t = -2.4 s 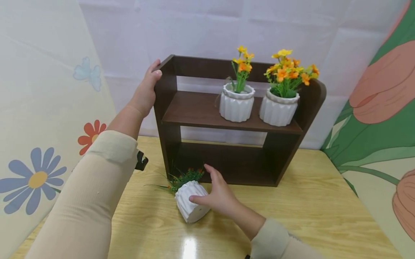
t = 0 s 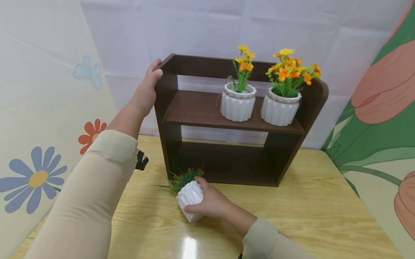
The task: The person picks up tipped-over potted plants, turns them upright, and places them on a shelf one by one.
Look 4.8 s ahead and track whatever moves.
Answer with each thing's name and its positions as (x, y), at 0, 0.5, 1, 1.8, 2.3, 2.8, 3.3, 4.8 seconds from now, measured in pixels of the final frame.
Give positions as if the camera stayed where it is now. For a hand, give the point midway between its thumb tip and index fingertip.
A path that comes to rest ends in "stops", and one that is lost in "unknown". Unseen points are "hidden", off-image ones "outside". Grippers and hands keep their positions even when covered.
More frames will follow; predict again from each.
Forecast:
white ribbed pot with green grass and small red flowers: (191, 199) (195, 200) (199, 203) (206, 205) (209, 203) (213, 197) stops
right hand: (183, 192) (189, 194) (194, 199) (204, 202) (207, 200) (210, 194) stops

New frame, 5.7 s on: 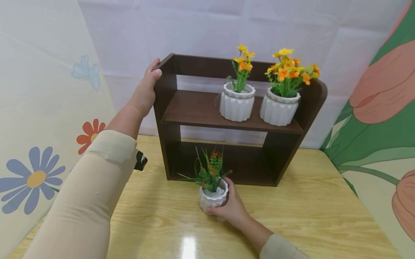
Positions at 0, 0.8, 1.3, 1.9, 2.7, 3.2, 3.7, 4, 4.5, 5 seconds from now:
white ribbed pot with green grass and small red flowers: (213, 195) (209, 188) (206, 178) (200, 169) (195, 151) (193, 139) (193, 125) (190, 120) (190, 113) (193, 104)
right hand: (208, 192) (204, 184) (201, 175) (196, 165) (191, 146) (189, 132) (189, 118) (187, 113) (186, 105) (188, 96)

